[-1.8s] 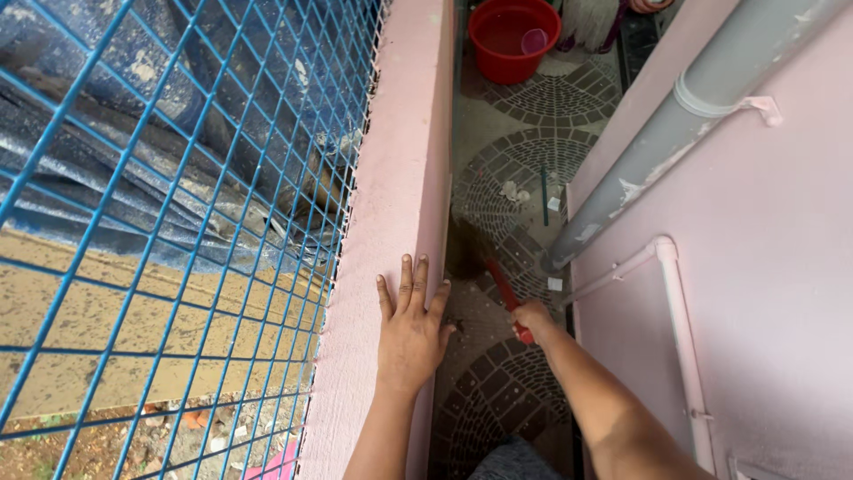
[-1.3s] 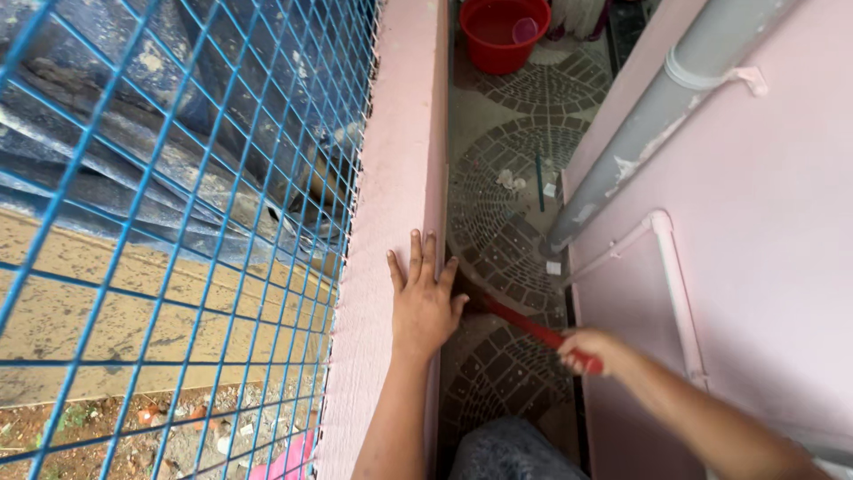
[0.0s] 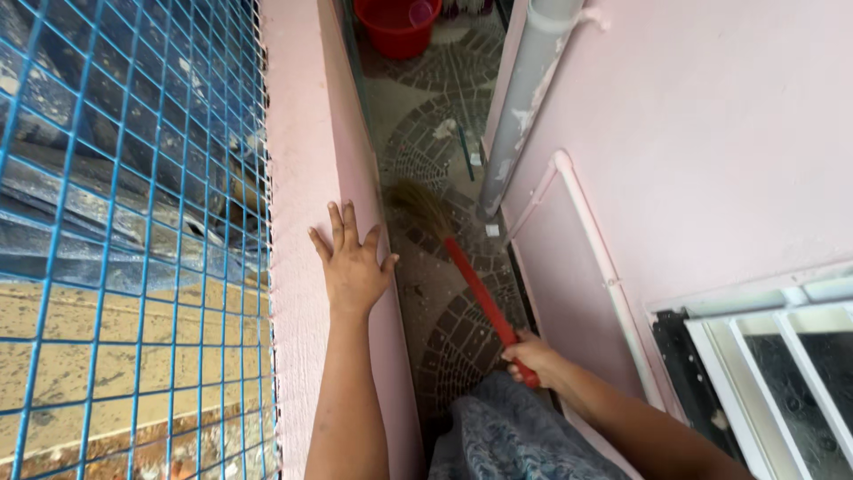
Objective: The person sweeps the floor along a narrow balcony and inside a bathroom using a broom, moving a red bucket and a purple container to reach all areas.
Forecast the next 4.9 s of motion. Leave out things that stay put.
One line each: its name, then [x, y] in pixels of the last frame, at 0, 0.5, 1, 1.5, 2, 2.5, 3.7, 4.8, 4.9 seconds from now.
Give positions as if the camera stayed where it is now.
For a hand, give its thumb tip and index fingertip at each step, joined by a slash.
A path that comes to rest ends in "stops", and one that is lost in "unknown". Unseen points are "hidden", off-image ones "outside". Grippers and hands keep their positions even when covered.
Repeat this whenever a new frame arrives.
grass broom with red handle: [462, 265] [505, 284] [512, 286] [489, 275] [497, 271] [517, 262] [518, 283] [482, 255] [487, 266]
left hand: [395, 262]/[376, 230] [396, 260]/[376, 229] [397, 265]/[380, 235] [425, 302]/[414, 274] [422, 292]/[411, 265] stops
right hand: [505, 356]/[506, 338] [549, 361]/[546, 348] [547, 349]/[548, 348] [530, 346]/[529, 340] [540, 326]/[540, 318] [557, 311]/[555, 297] [547, 326]/[541, 328] [484, 304]/[491, 294] [487, 320]/[496, 311]

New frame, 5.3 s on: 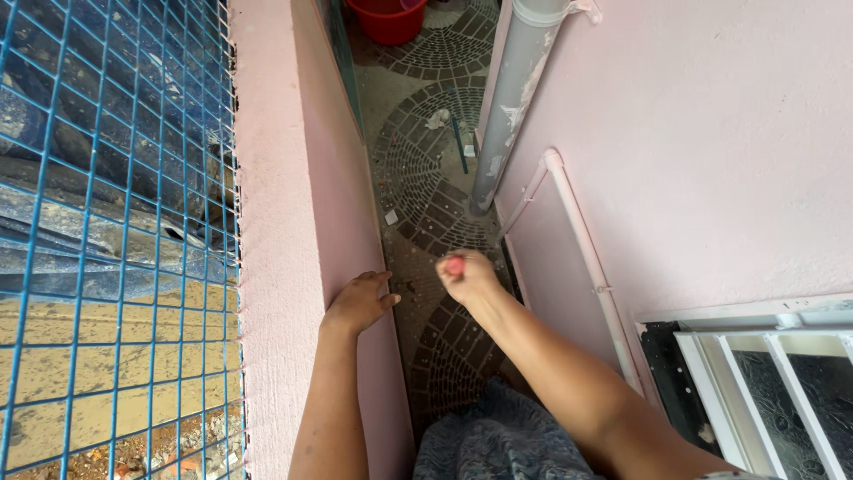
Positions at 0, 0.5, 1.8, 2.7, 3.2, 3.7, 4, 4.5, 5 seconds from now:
grass broom with red handle: [454, 268] [492, 299] [507, 344] [504, 284] [513, 290] [501, 312] [526, 339] [526, 359] [498, 331]
left hand: [396, 297]/[386, 271] [399, 295]/[389, 269] [397, 294]/[387, 268] [398, 296]/[390, 270] [398, 297]/[391, 271] [398, 297]/[390, 270] [398, 294]/[391, 267] [398, 293]/[391, 266] [407, 297]/[403, 270]
right hand: [457, 258]/[459, 257] [508, 350]/[513, 343] [502, 382]/[511, 373] [501, 318]/[503, 316] [520, 311]/[520, 314] [508, 335]/[512, 340] [518, 366]/[520, 366] [532, 391]/[531, 395] [511, 399]/[515, 371]

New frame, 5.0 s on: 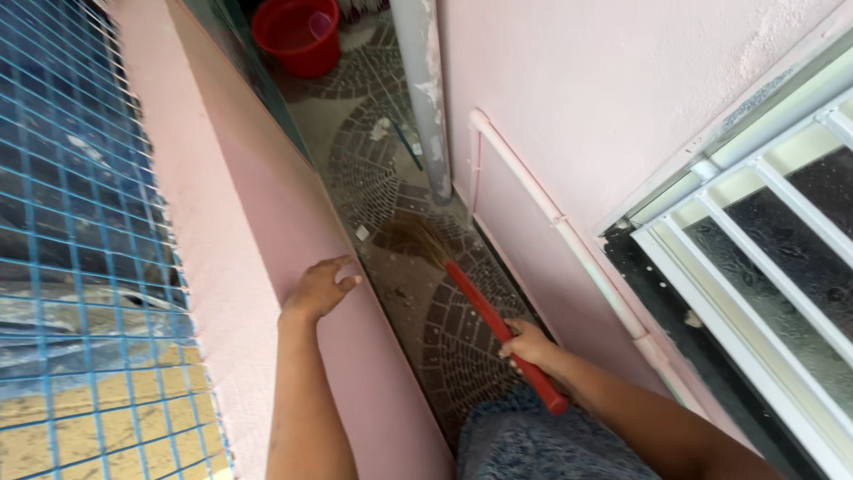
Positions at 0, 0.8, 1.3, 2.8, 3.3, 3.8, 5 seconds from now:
grass broom with red handle: [471, 293] [451, 306] [457, 283] [426, 286] [439, 281] [422, 234] [340, 121]
left hand: [361, 281]/[352, 258] [357, 294]/[346, 271] [352, 292]/[343, 272] [349, 284]/[340, 263] [352, 286]/[341, 265] [343, 262]/[334, 233] [260, 145]/[247, 131]
right hand: [501, 353]/[500, 327] [508, 358]/[499, 330] [477, 295]/[481, 293] [454, 284]/[455, 289] [482, 292]/[474, 273] [456, 268]/[453, 251] [347, 151]/[351, 152]

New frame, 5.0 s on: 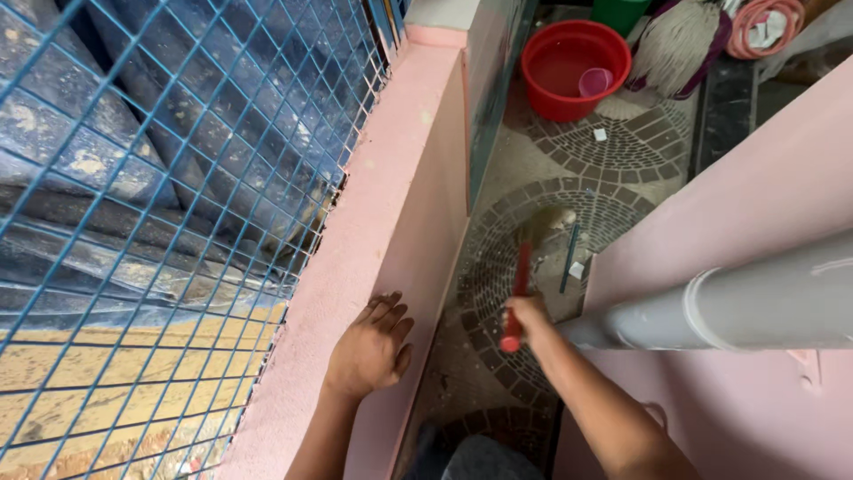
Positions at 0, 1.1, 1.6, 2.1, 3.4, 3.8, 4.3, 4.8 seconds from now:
grass broom with red handle: [522, 271] [545, 273] [577, 388] outside [455, 303] [462, 200] [495, 156] [478, 73]
left hand: [407, 348]/[409, 320] [407, 353]/[404, 333] outside outside outside/[396, 467] [433, 397]/[432, 378] [438, 310]/[443, 293] [423, 181]/[429, 172]
right hand: [502, 304]/[505, 307] [528, 357]/[530, 354] [530, 432]/[548, 429] outside [447, 308]/[448, 303] [464, 200]/[460, 216] [497, 152]/[495, 144] [472, 82]/[480, 67]

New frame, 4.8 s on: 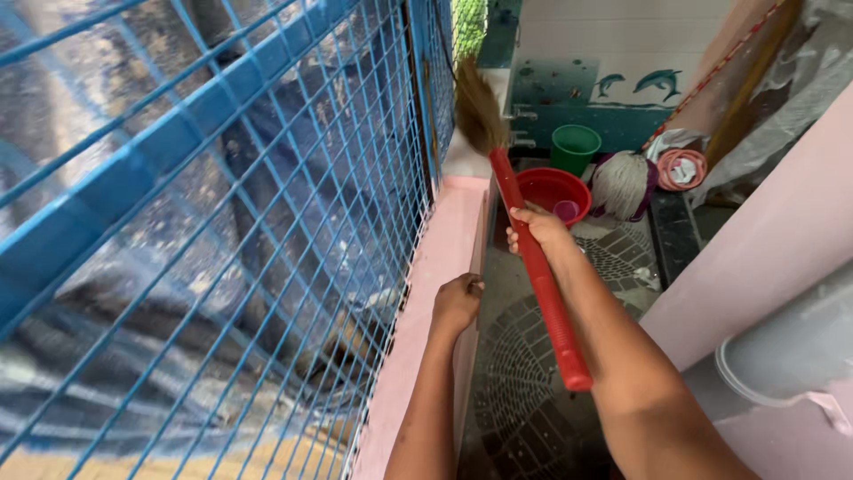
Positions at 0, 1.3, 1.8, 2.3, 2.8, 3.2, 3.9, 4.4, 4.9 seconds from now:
grass broom with red handle: [513, 203] [578, 211] [565, 357] [574, 401] [572, 346] [555, 337] [544, 277] [532, 245] [562, 238]
left hand: [480, 282]/[481, 276] [500, 199]/[498, 182] [508, 205]/[506, 199] [507, 206]/[504, 203] [524, 210]/[521, 207] [523, 184]/[524, 180] [521, 216]/[525, 206] [511, 218]/[521, 217] [511, 216]/[521, 214]
right hand: [511, 208]/[513, 199] [569, 226]/[579, 223] [566, 363]/[564, 370] [573, 388]/[575, 390] [571, 370]/[573, 374] [564, 335]/[563, 342] [539, 291]/[539, 295] [524, 260]/[524, 264] [553, 254]/[554, 256]

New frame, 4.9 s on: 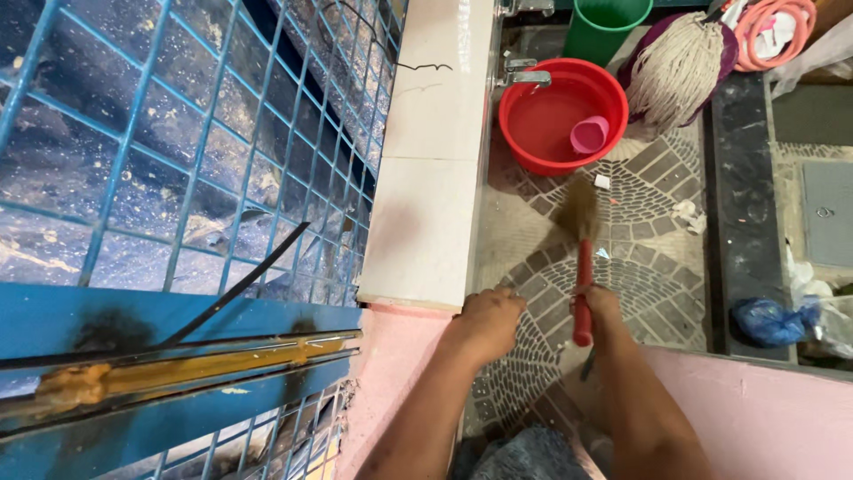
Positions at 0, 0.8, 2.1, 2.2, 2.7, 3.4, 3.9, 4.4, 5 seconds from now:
grass broom with red handle: [584, 260] [563, 312] [643, 386] [636, 387] [576, 427] [577, 396] [685, 334] [671, 322] [679, 262]
right hand: [570, 290]/[570, 287] [553, 365]/[563, 346] [630, 436]/[635, 425] [630, 445]/[635, 430] [584, 410]/[581, 411] [581, 382]/[579, 385] [645, 346]/[645, 345] [645, 334]/[640, 339] [648, 279]/[647, 278]

